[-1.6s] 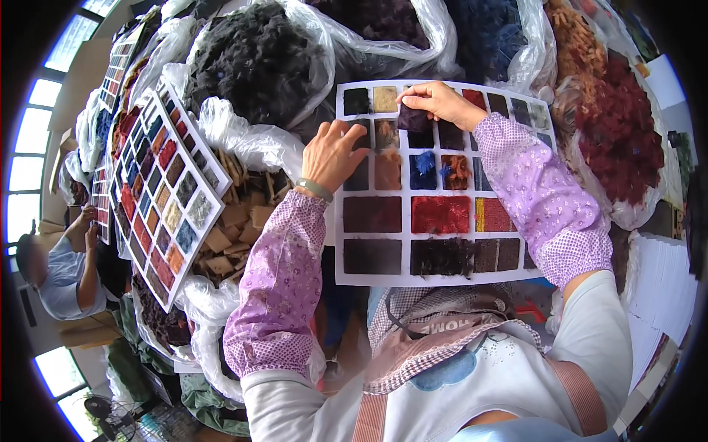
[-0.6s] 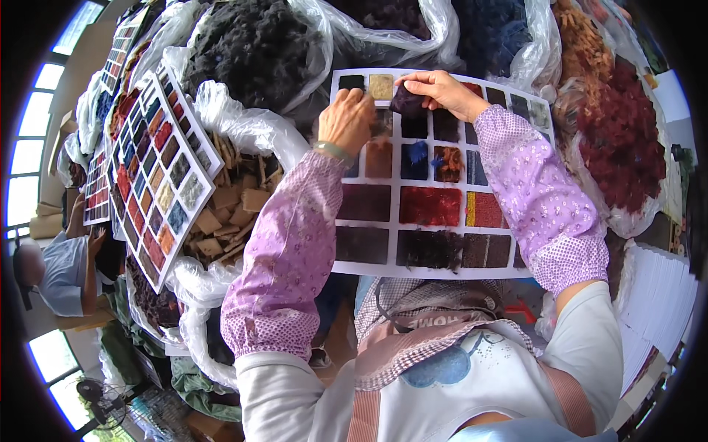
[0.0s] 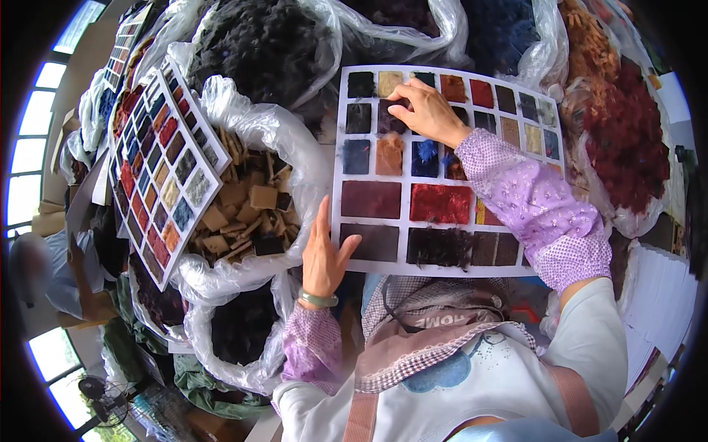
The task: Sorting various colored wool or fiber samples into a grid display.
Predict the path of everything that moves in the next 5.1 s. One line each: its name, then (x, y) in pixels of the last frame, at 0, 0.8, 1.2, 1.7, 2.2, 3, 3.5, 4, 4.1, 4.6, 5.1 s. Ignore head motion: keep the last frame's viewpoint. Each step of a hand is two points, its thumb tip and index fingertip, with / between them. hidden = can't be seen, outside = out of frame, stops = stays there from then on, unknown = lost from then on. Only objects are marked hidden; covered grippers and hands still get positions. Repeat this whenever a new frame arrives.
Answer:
white swatch grid card: (160, 177) (160, 177) (160, 177) (160, 177) (146, 172) (198, 156) (475, 165) (463, 167) stops
left hand: (356, 235)/(326, 197) (395, 161)/(387, 122) (394, 155)/(387, 120) (403, 157)/(392, 118) (153, 264)/(136, 263) (228, 289)/(208, 279) (316, 273)/(290, 240) (343, 87)/(347, 73) (355, 79)/(358, 65) (270, 213)/(266, 204) (355, 140)/(367, 80)
right hand: (392, 108)/(396, 100) (417, 164)/(404, 134) (430, 196)/(420, 157) (444, 205)/(435, 167) (243, 191)/(243, 178) (272, 93)/(287, 80) (575, 136)/(560, 130) (579, 149)/(586, 127) (592, 169)/(598, 150) (619, 201)/(622, 193) (626, 222)/(629, 217)

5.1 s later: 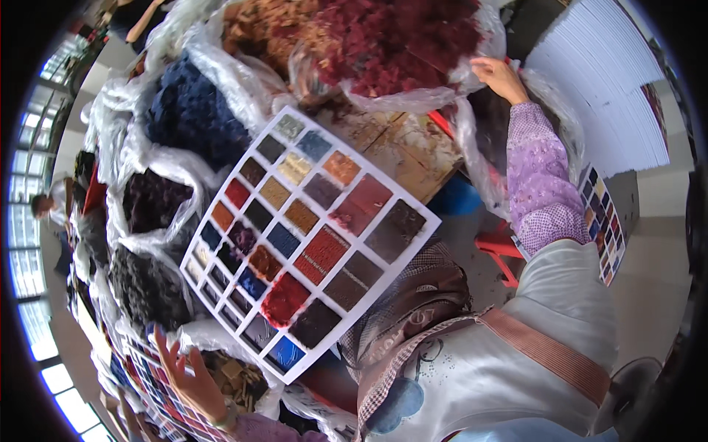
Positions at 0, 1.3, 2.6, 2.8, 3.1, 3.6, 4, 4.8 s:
burgundy rectangular swatch: hidden hidden (251, 337) (262, 318) (264, 320) (267, 315) (270, 320) (270, 320)
dark brown rectangular swatch: hidden hidden (327, 230) (302, 338) (293, 341) stops
left hand: (194, 339)/(168, 319) (431, 35)/(449, 17) (246, 351)/(229, 331) (252, 333)/(237, 322) (262, 335)/(251, 329) (271, 328)/(264, 325) (282, 400)/(275, 398) (305, 423)/(287, 426)
right hand: (483, 74)/(482, 65) (535, 167)/(543, 159) (359, 203)/(342, 207) (315, 320)/(311, 328) (308, 324)/(305, 328) (309, 340)/(295, 336) (237, 348)/(235, 346) (194, 307)/(186, 302)

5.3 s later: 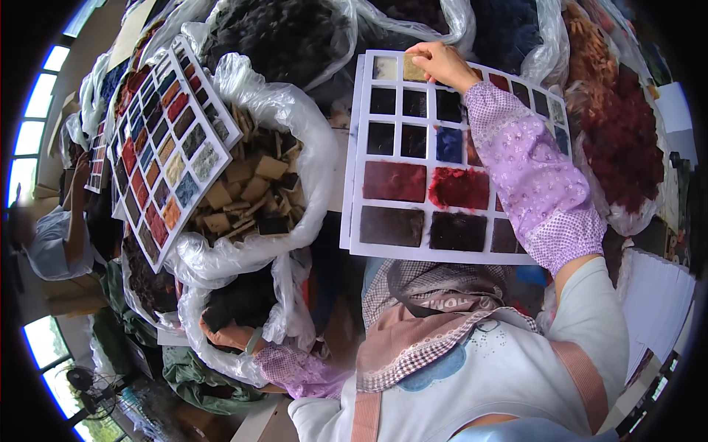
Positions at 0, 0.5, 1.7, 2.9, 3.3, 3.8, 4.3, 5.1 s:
black fur swatch: hidden (289, 158) (392, 69) (387, 66) stops
dark purple fur swatch: hidden hidden hidden hidden hidden hidden outside (431, 72)
left hand: (208, 315)/(203, 307) (262, 156)/(267, 142) (326, 156)/(311, 121) (355, 54)/(355, 54) (320, 40)/(321, 25) (309, 38)/(310, 19) (289, 8)/outside (375, 97)/(385, 75)
right hand: (415, 58)/(410, 54) (372, 94)/(372, 76) (397, 77)/(375, 72) (418, 11)/(414, 10) (419, 7)/outside outside outside (427, 62)/(429, 65)

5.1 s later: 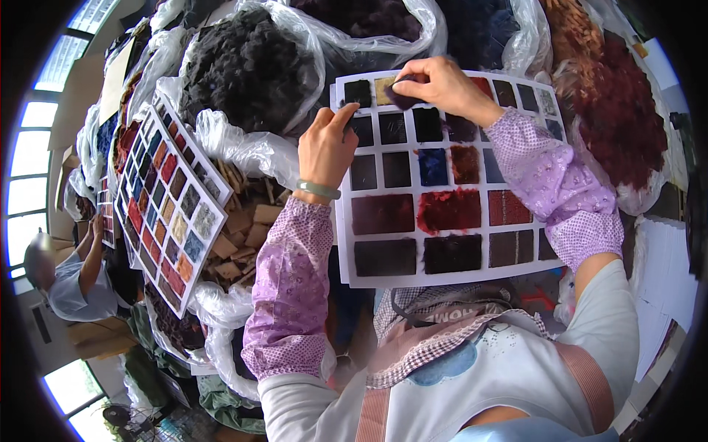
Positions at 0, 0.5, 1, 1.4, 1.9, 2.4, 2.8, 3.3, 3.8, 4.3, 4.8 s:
dark purple fur swatch: (403, 94) (395, 124) (383, 132) (397, 126) stops
blue fur swatch: hidden hidden hidden hidden hidden hidden outside (367, 92) (363, 178) (370, 175) (365, 179)
orange fur swatch: hidden hidden hidden hidden hidden hidden (566, 30) (545, 77) (403, 163) (400, 175) (399, 179)
left hand: (352, 130)/(357, 104) (358, 141)/(360, 108) (365, 149)/(365, 116) (357, 154)/(360, 131) (472, 19)/(475, 19) (479, 7)/outside (470, 13)/outside (349, 106)/(358, 76) (360, 186)/(361, 157) (366, 176)/(367, 171) (310, 209)/(304, 197)
right hand: (399, 82)/(403, 83) (391, 112)/(396, 108) (385, 126)/(385, 121) (445, 91)/(445, 89) (554, 57)/(555, 40) (542, 10)/outside (572, 34)/(568, 28) (540, 67)/(536, 61) (390, 142)/(395, 131) (404, 165)/(406, 162) (408, 171)/(400, 161)

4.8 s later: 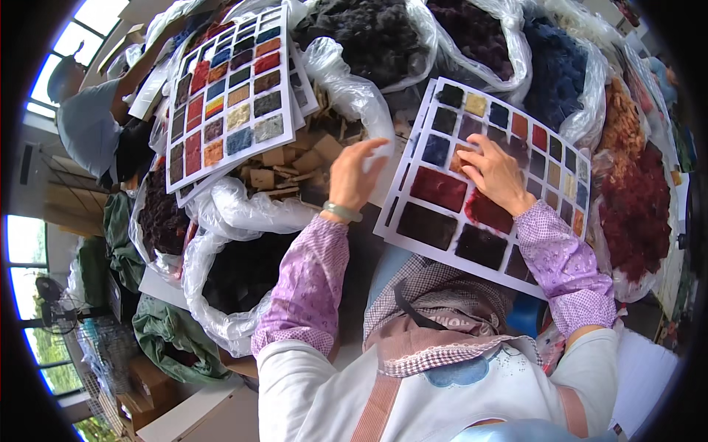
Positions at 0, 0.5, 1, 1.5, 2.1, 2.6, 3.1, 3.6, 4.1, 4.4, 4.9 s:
white swatch grid card with yellow stripe: (229, 99) (228, 96) (376, 99) (510, 201) (505, 189) stops
tan square swatch: hidden hidden hidden hidden hidden hidden (496, 98) (482, 104) stops
black fur swatch: hidden hidden hidden hidden hidden (254, 275) (376, 118) (454, 97) stops
left hand: (375, 156)/(376, 145) (252, 156)/(252, 152) (278, 281)/(281, 276) (398, 225)/(380, 193) (283, 235)/(280, 228) (259, 272)/(255, 265) (354, 133)/(358, 114) (445, 110)/(459, 102) (447, 99)/(454, 100) (424, 91)/(437, 90) (406, 8)/(410, 8)
right hand: (466, 165)/(463, 155) (277, 127)/(280, 138) (533, 80)/(526, 76) (592, 159)/(585, 154) (498, 120)/(492, 112) (330, 138)/(326, 133) (485, 86)/(484, 84) (480, 102)/(478, 96) (478, 112)/(478, 106) (483, 59)/(481, 54) (487, 57)/(483, 47)

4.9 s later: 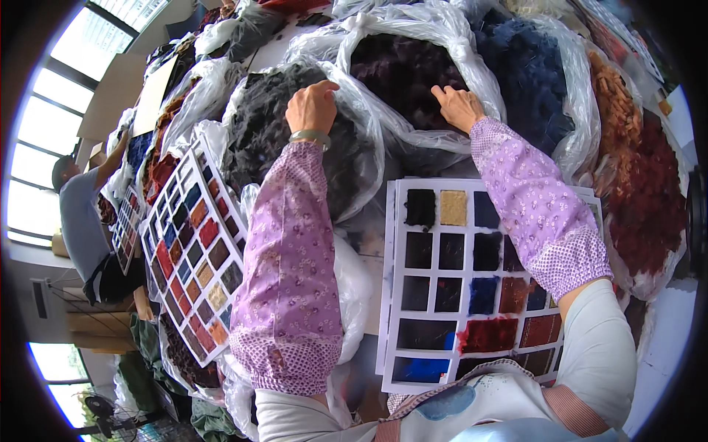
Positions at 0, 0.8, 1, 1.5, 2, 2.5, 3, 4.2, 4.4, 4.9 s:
dark purple fur swatch: hidden (342, 81) (378, 191) (411, 243) (418, 239) (420, 244) (419, 233) (364, 258) (375, 269) (413, 248)
dark purple fur swatch: hidden hidden (459, 96) (472, 102) (450, 224) (450, 238) (461, 215) hidden hidden hidden
dark gray fur swatch: hidden hidden hidden hidden hidden hidden hidden (421, 216) (417, 243) (414, 244)
left hand: (332, 92)/(337, 88) (343, 84)/(326, 75) (376, 200)/(371, 186) (406, 265)/(419, 257) (417, 253)/(421, 247) (410, 257)/(424, 229) (418, 255)/(423, 247) (362, 273)/(362, 264) (368, 281)/(370, 272) (402, 259)/(406, 248)
right hand: (446, 103)/(438, 92) (449, 109)/(453, 100) (452, 108)/(453, 96) (478, 102)/(480, 94) (454, 217)/(444, 203) (451, 226)/(448, 214) (461, 198)/(455, 192) (414, 197)/(411, 199) (408, 231)/(408, 226) (432, 240)/(421, 231)

